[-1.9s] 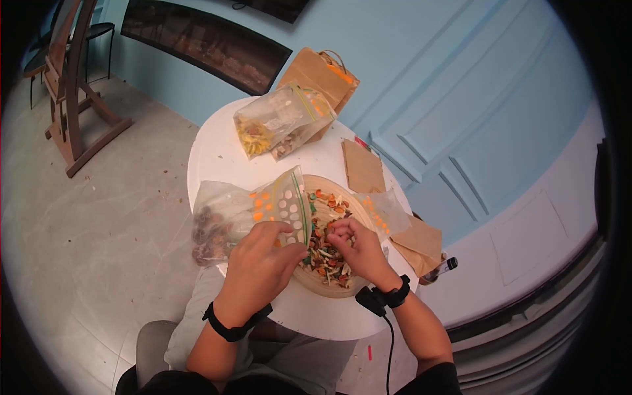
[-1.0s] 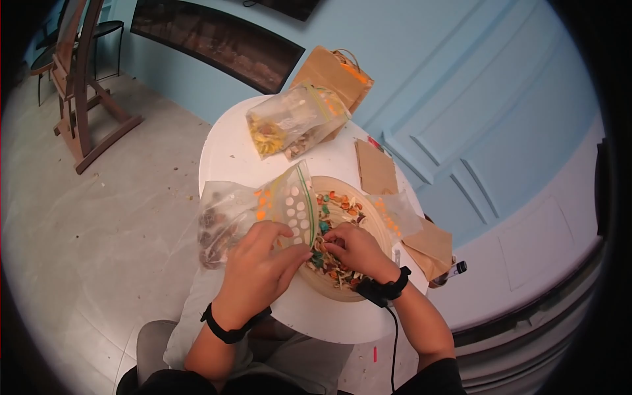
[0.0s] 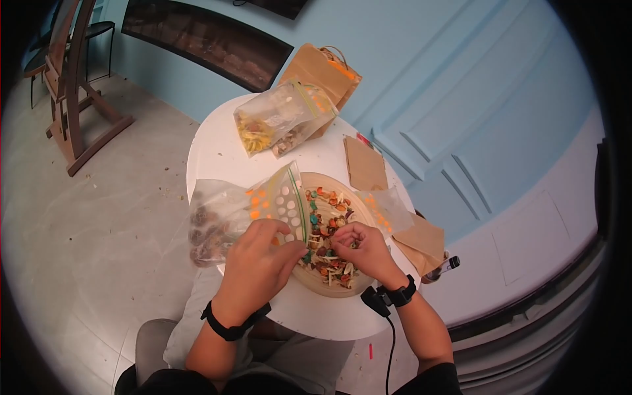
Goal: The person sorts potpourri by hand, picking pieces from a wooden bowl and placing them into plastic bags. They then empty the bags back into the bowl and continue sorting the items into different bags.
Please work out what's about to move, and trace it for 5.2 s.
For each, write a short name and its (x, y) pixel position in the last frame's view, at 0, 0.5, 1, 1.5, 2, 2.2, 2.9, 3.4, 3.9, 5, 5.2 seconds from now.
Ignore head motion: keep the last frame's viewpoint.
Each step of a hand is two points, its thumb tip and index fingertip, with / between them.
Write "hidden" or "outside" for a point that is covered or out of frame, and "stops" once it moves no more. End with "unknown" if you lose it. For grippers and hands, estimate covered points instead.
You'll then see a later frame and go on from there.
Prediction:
right hand: (334, 245)/(335, 236) (315, 224)/(314, 209) (304, 244)/(300, 232) (327, 230)/(325, 219) (304, 233)/(304, 226) (309, 231)/(310, 222) (339, 236)/(338, 231) (334, 253)/(334, 242) (338, 239)/(341, 220) (333, 257)/(341, 243) (346, 224)/(346, 218)

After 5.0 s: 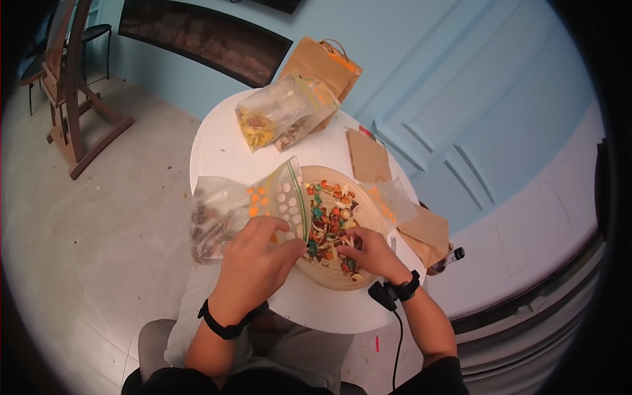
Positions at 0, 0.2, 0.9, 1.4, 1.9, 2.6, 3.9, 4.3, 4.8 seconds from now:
clear zip bag of brown potpourri pieces: (248, 208) (247, 206) (258, 200) (255, 204) (254, 212) (244, 211) (254, 218) (249, 212) (259, 215)
left hand: (299, 252)/(299, 245) (295, 250)/(296, 243) (301, 243)/(301, 235) (304, 243)/(303, 236) (305, 257)/(306, 252) (287, 260)/(287, 254) (295, 268)/(304, 262) (298, 259)/(298, 253) (309, 259)/(311, 254)
right hand: (339, 250)/(346, 236) (351, 216)/(351, 211) (345, 244)/(352, 236) (359, 238)/(360, 235) (346, 227)/(344, 218) (362, 234)/(362, 232) (332, 208)/(324, 203) (341, 235)/(341, 227) (333, 223)/(334, 209)

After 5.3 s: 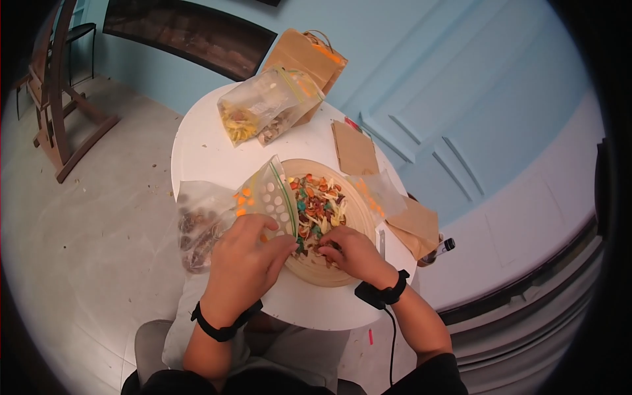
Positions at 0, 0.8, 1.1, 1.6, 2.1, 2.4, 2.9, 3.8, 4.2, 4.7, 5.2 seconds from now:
clear zip bag of brown potpourri pieces: (238, 209) (229, 206) (227, 205) (238, 206) (270, 168) (290, 164) (291, 183) (300, 182) (302, 194) (293, 172) (313, 186)
left hand: (290, 249)/(289, 242) (276, 250)/(275, 244) (275, 250)/(274, 243) (281, 251)/(282, 242) (269, 212)/(280, 204) (284, 206)/(294, 198) (280, 234)/(292, 224) (287, 233)/(302, 224) (289, 243)/(302, 234) (280, 187)/(290, 180) (295, 225)/(306, 217)
right hand: (322, 249)/(322, 239) (344, 238)/(341, 226) (337, 252)/(337, 239) (336, 219)/(333, 215) (337, 208)/(337, 198) (345, 199)/(345, 195) (345, 203)/(336, 196) (339, 214)/(334, 204) (332, 225)/(329, 208) (343, 210)/(339, 194) (323, 213)/(321, 210)

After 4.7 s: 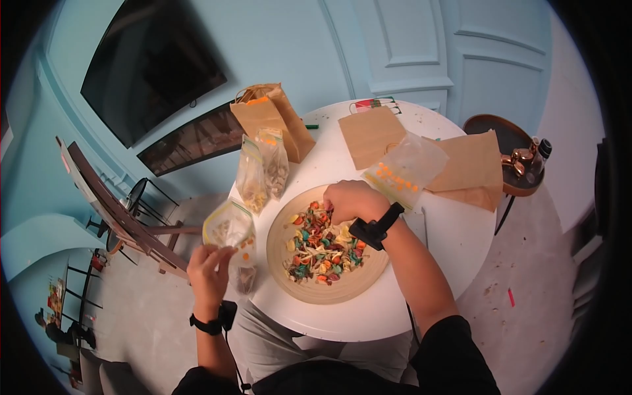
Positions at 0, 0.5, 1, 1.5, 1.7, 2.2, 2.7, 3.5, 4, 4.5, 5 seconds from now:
clear zip bag of brown potpourri pieces: (234, 242) (251, 243) (265, 248) (244, 241) (240, 246) (214, 231) (222, 235) (227, 243) stops
pile of colorful potpourri: (323, 245) (323, 245) (323, 245) (323, 245) (323, 245) (323, 245) (317, 244) (320, 244) (324, 243) (312, 245) (296, 242)
left hand: (231, 255)/(230, 250) (250, 273)/(248, 268) (272, 276)/(271, 272) (248, 271)/(244, 267) (244, 275)/(239, 270) (226, 255)/(220, 252) (241, 260)/(231, 249) (241, 274)/(233, 265) (239, 277)/(232, 271) stops
right hand: (339, 222)/(334, 209) (332, 231)/(330, 229) (289, 233)/(296, 230) (313, 255)/(309, 244) (323, 240)/(322, 235) (338, 233)/(337, 223) (338, 256)/(333, 236) (345, 227)/(341, 215) (347, 223)/(346, 215) (317, 258)/(314, 241) (286, 273)/(283, 262)

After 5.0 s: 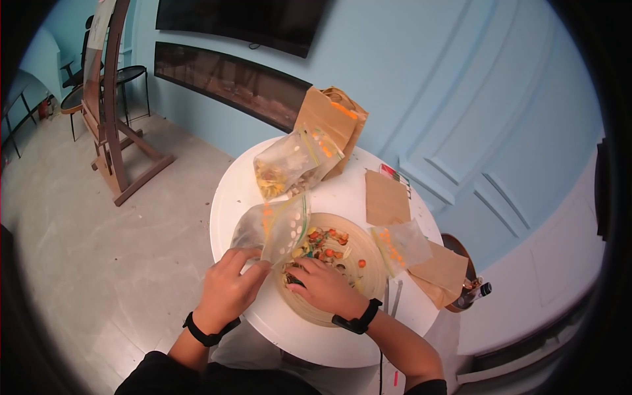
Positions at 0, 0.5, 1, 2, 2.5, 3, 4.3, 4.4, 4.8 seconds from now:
pile of colorful potpourri: (320, 260) (327, 268) (330, 269) (333, 268) (329, 267) (325, 268) (327, 258) (327, 257) (327, 267)
left hand: (264, 271)/(266, 266) (262, 271)/(265, 266) (266, 271)/(267, 266) (279, 274)/(286, 269) (280, 273)/(287, 268) (279, 272)/(284, 268) (255, 269)/(256, 264) stops
right hand: (295, 283)/(294, 270) (327, 276)/(330, 262) (341, 260)/(340, 256) (352, 253)/(356, 249) (341, 254)/(350, 257) (337, 281)/(341, 273) (287, 299)/(292, 266) (280, 298)/(286, 266) (333, 292)/(338, 269)

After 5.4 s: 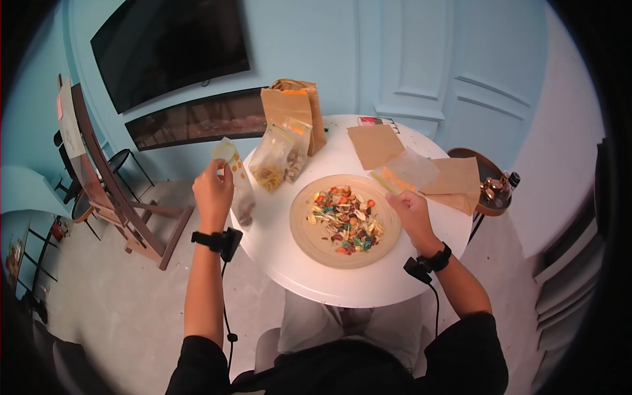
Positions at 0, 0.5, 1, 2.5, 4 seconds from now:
clear zip bag of brown potpourri pieces: (235, 183) (257, 161) (262, 167) stops
left hand: (227, 167)/(225, 164) (266, 159)/(257, 151) (288, 200)/(282, 200) (279, 234)/(275, 213) (278, 274)/(286, 224)
right hand: (389, 196)/(394, 209) (464, 196)/(466, 213) (451, 222)/(458, 241) (373, 233)/(376, 232) (282, 136)/(285, 139)

